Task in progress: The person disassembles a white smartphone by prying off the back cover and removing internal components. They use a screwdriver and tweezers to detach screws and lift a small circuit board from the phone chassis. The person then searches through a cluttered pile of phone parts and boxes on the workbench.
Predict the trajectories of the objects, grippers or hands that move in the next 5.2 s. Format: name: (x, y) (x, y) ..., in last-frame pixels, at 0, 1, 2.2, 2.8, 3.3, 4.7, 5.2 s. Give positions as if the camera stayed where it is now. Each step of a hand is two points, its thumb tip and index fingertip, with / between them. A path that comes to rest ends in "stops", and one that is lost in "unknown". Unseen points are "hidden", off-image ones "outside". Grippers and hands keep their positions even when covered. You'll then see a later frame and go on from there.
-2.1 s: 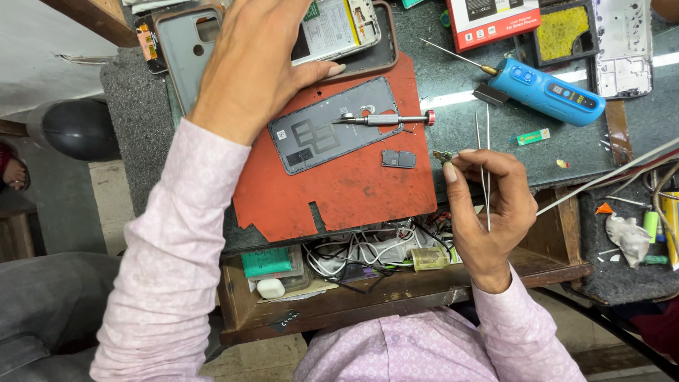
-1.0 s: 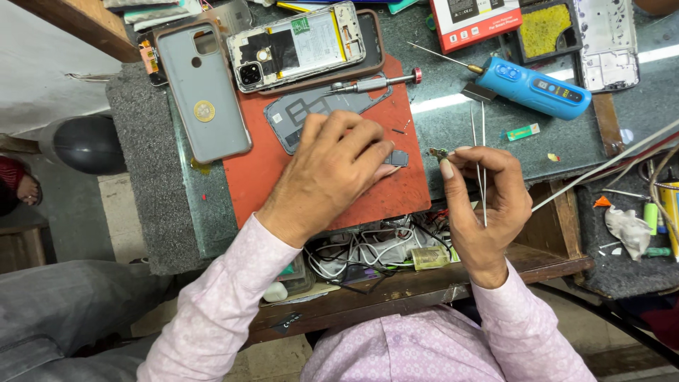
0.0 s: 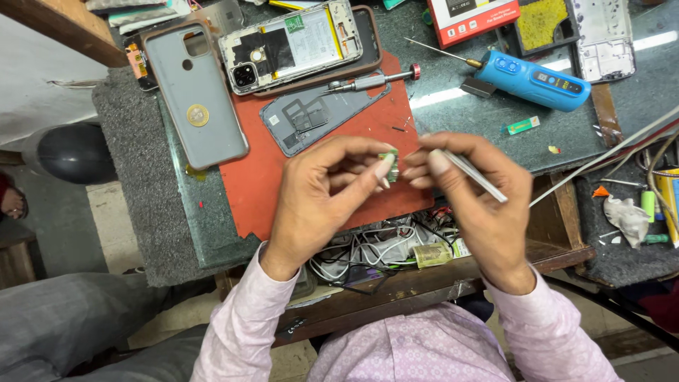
small green circuit board: (390, 167) (385, 163) (386, 160) (390, 158) (385, 149) hidden (356, 146)
metal tweezers: (470, 173) (451, 78) stops
left hand: (384, 167)/(391, 143) (366, 171)/(372, 158) (378, 171)/(375, 158) (380, 167)/(374, 155) (373, 157)/(373, 141) unknown
right hand: (437, 159)/(430, 139) (397, 169)/(405, 155) (455, 154)/(441, 159) (435, 145)/(426, 150) (428, 140)/(429, 121) unknown

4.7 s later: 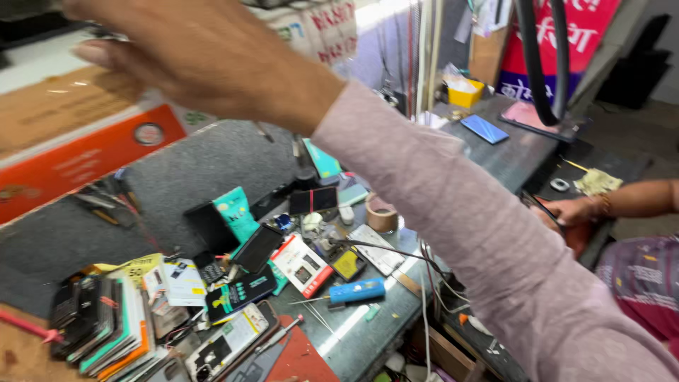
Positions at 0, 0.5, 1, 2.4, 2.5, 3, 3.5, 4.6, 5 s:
black phone screen panel: (258, 247) (258, 247) (258, 247) (258, 247) (258, 247) (258, 247) (258, 247) (254, 260) (263, 262)

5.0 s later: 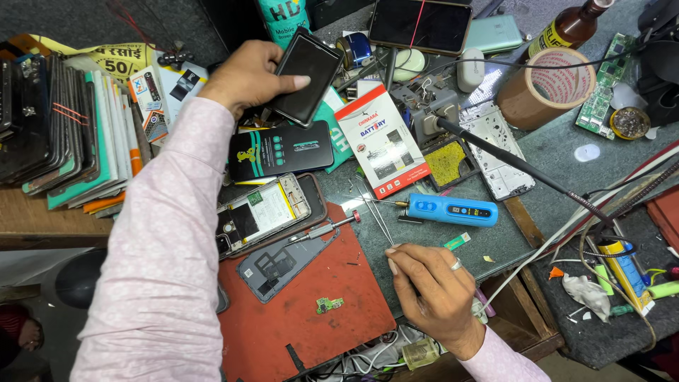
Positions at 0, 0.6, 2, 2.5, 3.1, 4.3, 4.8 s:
black phone screen panel: (303, 77) (285, 32) (328, 74) (328, 74) (328, 74) (337, 19) (344, 29)
dark phone with green screen graphics: (281, 150) (281, 150) (256, 90) (258, 85) (245, 90) stops
teal HD screen protector pack: (335, 127) (339, 31) (364, 26) stops
left hand: (303, 83)/(297, 69) (276, 12)/(269, 12) (268, 117)/(254, 73) (278, 107)/(259, 64) (248, 260)/(229, 198) (342, 66)/(335, 19) (356, 63)/(329, 30)

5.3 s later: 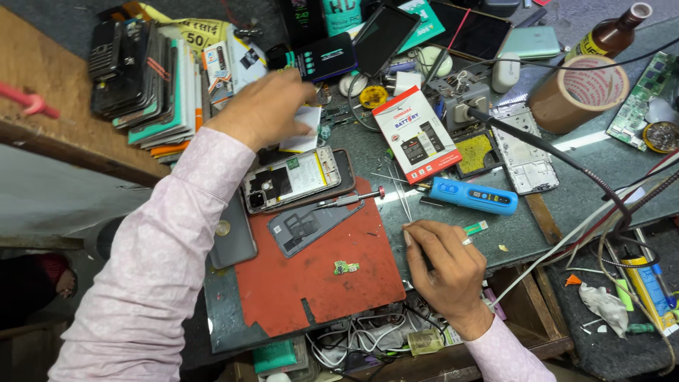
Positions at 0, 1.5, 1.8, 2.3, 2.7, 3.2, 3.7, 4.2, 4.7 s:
silver phone display frame: (525, 149) (525, 149) (525, 149) (525, 149) (525, 149) (525, 149) (525, 149) (525, 149) (570, 148)
left hand: (306, 134)/(311, 104) (284, 87)/(278, 74) (211, 89)/(202, 70) (175, 266)/(166, 253) (267, 322)/(262, 311) (287, 314)/(283, 300) (284, 313)/(279, 296) (301, 319)/(299, 304) (314, 278)/(318, 260)
right hand: (412, 235)/(409, 227) (410, 240)/(407, 235) (410, 238)/(407, 234) (437, 228)/(429, 220) (485, 286)/(479, 276) (470, 302)/(475, 298) (478, 297)/(482, 292) (558, 254)/(544, 227) (576, 173)/(589, 157)

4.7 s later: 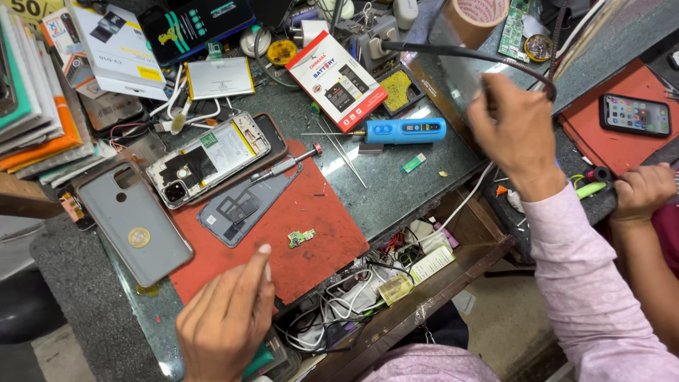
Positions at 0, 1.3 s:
silver phone display frame: (463, 72) (405, 91)
left hand: (263, 267)/(261, 246) (269, 249)/(244, 229)
right hand: (473, 92)/(479, 76) (382, 211)/(377, 202)

